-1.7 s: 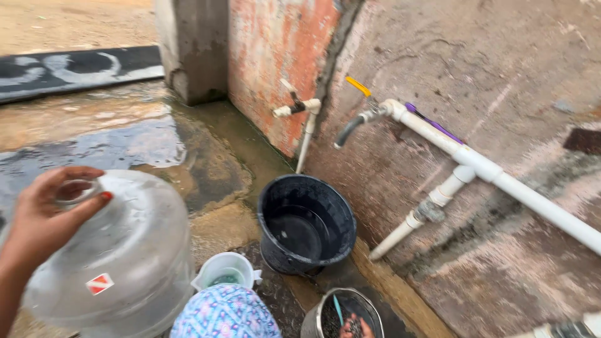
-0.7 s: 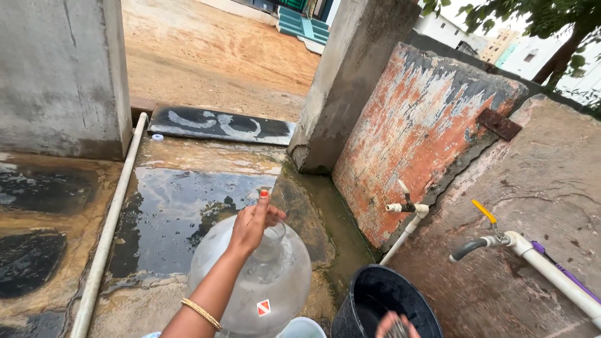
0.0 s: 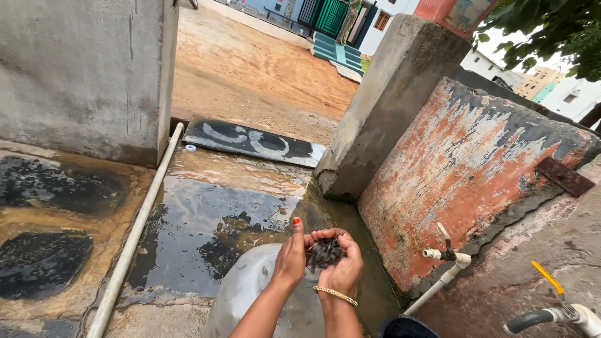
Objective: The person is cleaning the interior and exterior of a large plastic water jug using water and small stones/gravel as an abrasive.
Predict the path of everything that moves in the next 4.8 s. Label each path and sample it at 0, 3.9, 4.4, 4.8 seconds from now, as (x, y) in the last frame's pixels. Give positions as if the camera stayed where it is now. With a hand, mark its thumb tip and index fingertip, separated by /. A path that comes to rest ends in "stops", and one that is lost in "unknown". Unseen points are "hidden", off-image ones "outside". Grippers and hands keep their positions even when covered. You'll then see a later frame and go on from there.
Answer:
left hand: (294, 220)/(313, 251) (341, 273)/(355, 288) (343, 275)/(355, 289) (346, 274)/(358, 288)

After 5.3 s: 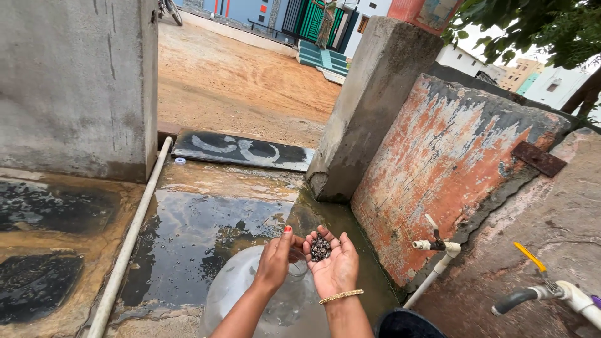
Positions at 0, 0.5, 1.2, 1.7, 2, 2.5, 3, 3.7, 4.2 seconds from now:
large clear plastic water jug: (261, 299) (261, 299) (261, 299) (261, 299) (268, 306) (285, 217) (296, 237) (248, 262) (299, 241)
handful of dark gravel: (320, 248) (303, 243) hidden hidden hidden hidden hidden hidden hidden
left hand: (286, 228)/(307, 247) (282, 224)/(299, 240) (279, 227)/(306, 247) (316, 257)/(300, 229) (308, 251)/(295, 233) (251, 144)/(224, 89) (190, 175)/(172, 151) (141, 200)/(144, 202) (155, 194)/(163, 197)
right hand: (343, 233)/(322, 231) (333, 230)/(305, 228) (384, 257)/(373, 248) unknown

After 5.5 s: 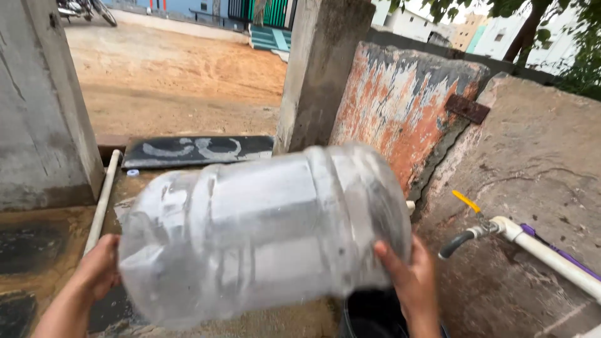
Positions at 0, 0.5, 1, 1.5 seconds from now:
large clear plastic water jug: (263, 233) (261, 226) (254, 241) (266, 255)
left hand: (119, 238)/(132, 250) (108, 233)/(124, 240) (108, 251)/(124, 265) (122, 250)/(135, 268)
right hand: (379, 245)/(383, 224) (378, 226)/(384, 227) (368, 225)/(364, 223) (371, 231)/(368, 242)

